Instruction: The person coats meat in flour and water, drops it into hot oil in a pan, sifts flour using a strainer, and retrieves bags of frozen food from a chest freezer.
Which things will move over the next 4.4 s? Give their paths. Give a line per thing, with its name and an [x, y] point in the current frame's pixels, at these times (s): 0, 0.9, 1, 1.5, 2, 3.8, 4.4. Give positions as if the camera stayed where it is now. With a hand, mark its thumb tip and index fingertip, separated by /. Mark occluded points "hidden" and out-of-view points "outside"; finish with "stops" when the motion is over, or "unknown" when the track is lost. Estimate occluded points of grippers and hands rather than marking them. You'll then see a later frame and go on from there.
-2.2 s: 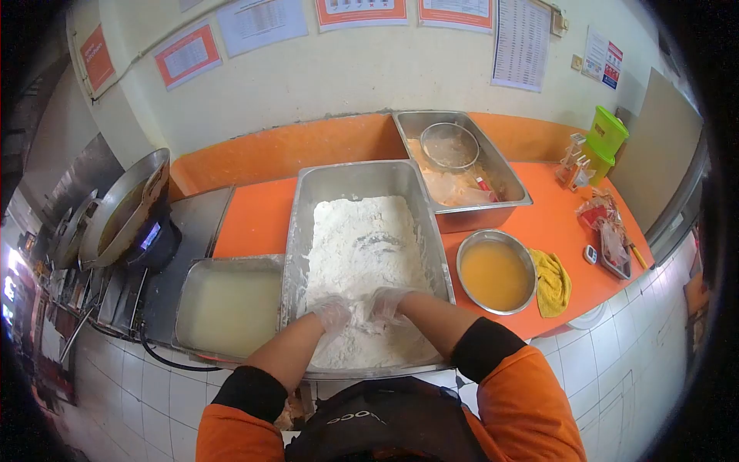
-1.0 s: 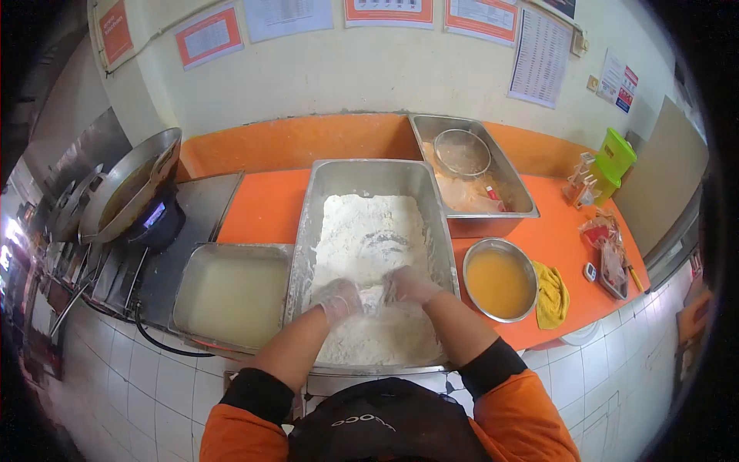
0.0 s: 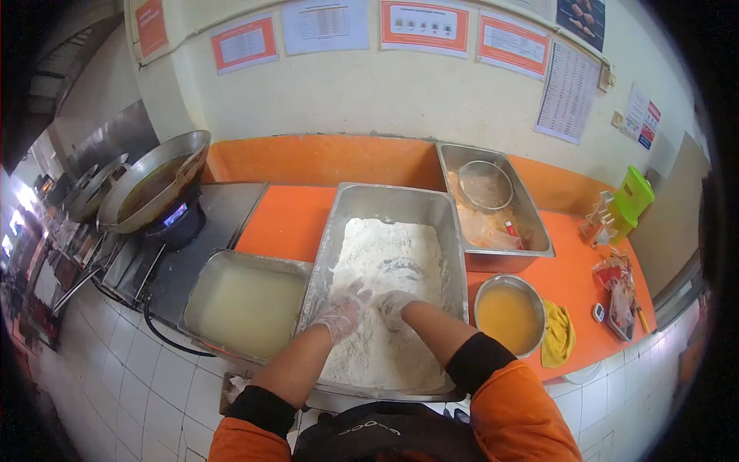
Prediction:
flour-coated piece of meat: [375, 312] [422, 370] [410, 355] [383, 379] [190, 388] [44, 262] hidden
left hand: [358, 304]/[368, 288] [246, 445]/[240, 437] outside outside [125, 452]/[122, 447] [52, 335]/[51, 336] unknown
right hand: [378, 312]/[376, 305] [413, 356]/[417, 355] [411, 333]/[417, 330] [370, 343]/[381, 336] [159, 354]/[169, 347] [41, 252]/[44, 250] unknown

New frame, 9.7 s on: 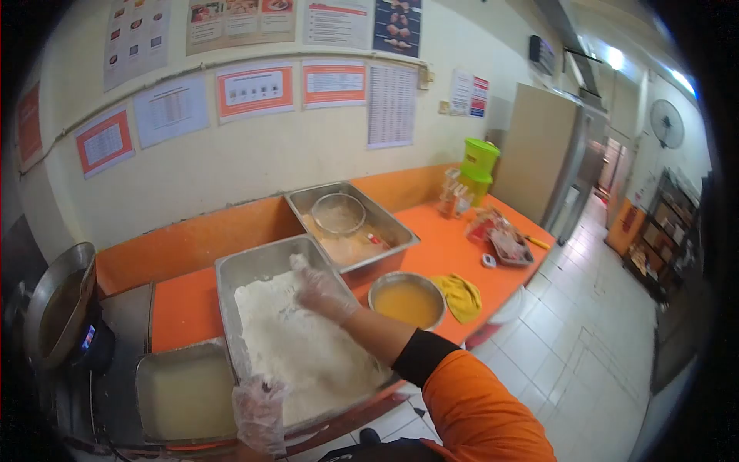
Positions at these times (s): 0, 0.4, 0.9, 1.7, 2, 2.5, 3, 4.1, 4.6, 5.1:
metal mesh strainer with red handle: [339, 215] [339, 215] [341, 211] [349, 217] [336, 214] [257, 281] stops
left hand: [284, 387]/[270, 387] [274, 384]/[271, 388] [290, 390]/[282, 396] [300, 384]/[288, 393] [302, 387]/[291, 394] [281, 385]/[278, 385] [270, 381]/[269, 383] [292, 383]/[288, 392] [273, 331]/[274, 340] [246, 272]/[244, 281]
right hand: [298, 284]/[296, 277] [364, 211]/[366, 219] [361, 220]/[368, 225] [372, 231]/[369, 229] [369, 233]/[360, 227] [317, 281]/[307, 275] [305, 301]/[296, 297] [309, 362]/[315, 366] [290, 314]/[283, 328] [278, 237]/[268, 256]

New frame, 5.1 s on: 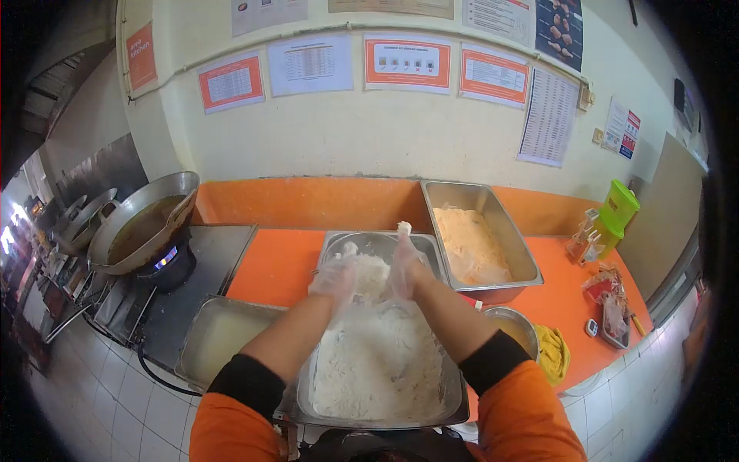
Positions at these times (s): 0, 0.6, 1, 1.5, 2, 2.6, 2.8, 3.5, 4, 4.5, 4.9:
left hand: [355, 261]/[349, 267] [410, 368]/[407, 368] [354, 352]/[343, 352] [357, 382]/[354, 377] [377, 385]/[376, 382] [364, 265]/[362, 250] [355, 259]/[354, 248] [353, 335]/[340, 333] [358, 342]/[347, 347] [364, 400]/[361, 399] [372, 350]/[370, 343]
right hand: [403, 234]/[385, 248] [406, 314]/[389, 313] [395, 325]/[399, 319] [389, 387]/[385, 380] [373, 392]/[370, 396] [385, 262]/[378, 262] [385, 261]/[382, 256] [356, 345]/[356, 340] [370, 368]/[370, 363] [385, 398]/[388, 403] [367, 339]/[355, 347]

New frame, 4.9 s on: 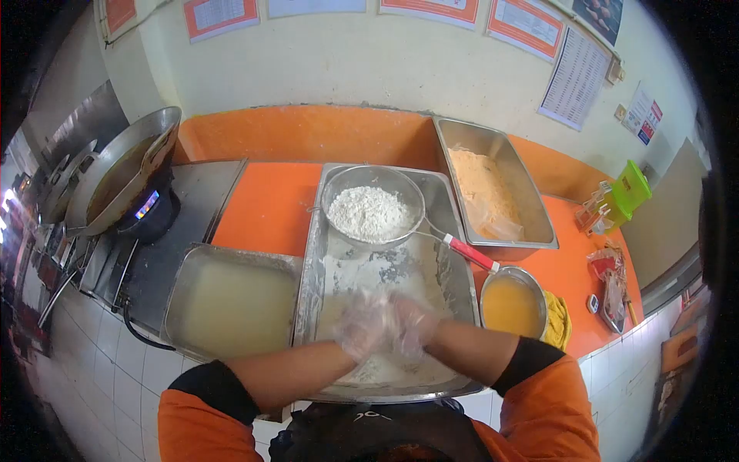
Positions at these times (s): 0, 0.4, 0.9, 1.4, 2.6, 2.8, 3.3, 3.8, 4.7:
left hand: [381, 310]/[377, 301] [364, 192]/[366, 183] [344, 311]/[339, 311] [324, 312]/[321, 312] [349, 360]/[344, 353] [358, 350]/[358, 345] [382, 204]/[377, 192] [346, 259]/[339, 253] [359, 371]/[350, 369]
right hand: [377, 298]/[363, 307] [408, 196]/[399, 197] [375, 323]/[371, 322] [365, 233]/[363, 227] [383, 337]/[381, 340] [352, 351]/[351, 353] [392, 213]/[387, 211] [377, 318]/[376, 309] [385, 360]/[381, 368]

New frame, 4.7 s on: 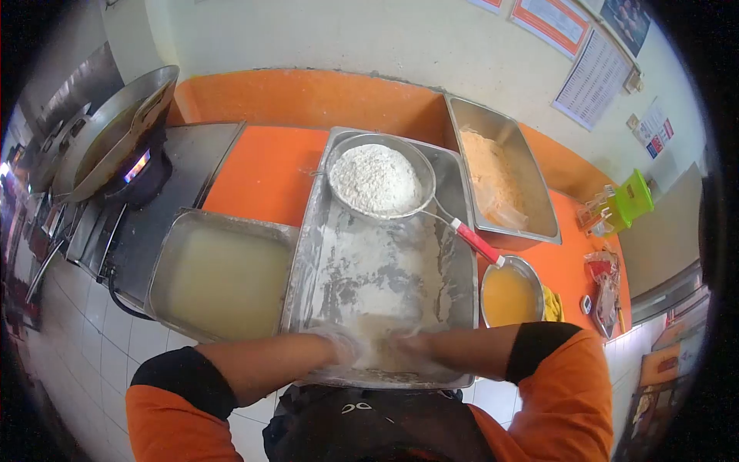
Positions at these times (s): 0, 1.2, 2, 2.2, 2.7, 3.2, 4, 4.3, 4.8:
metal mesh strainer with red handle: [382, 177] [382, 177] [382, 177] [382, 177] [382, 177] [381, 174] [419, 232] [417, 235] [402, 265]
left hand: [352, 354]/[342, 350] [350, 303]/[346, 294] [357, 333]/[348, 329] [357, 347]/[350, 343] [392, 237]/[387, 234] [383, 255]/[383, 235] [254, 440]/[253, 435] outside outside
right hand: [379, 343]/[374, 351] [401, 255]/[402, 254] [356, 330]/[354, 323] [358, 346]/[355, 344] [387, 233]/[376, 233] [449, 198]/[451, 194] [439, 323]/[430, 331] [432, 338]/[414, 339] [394, 370]/[376, 368]

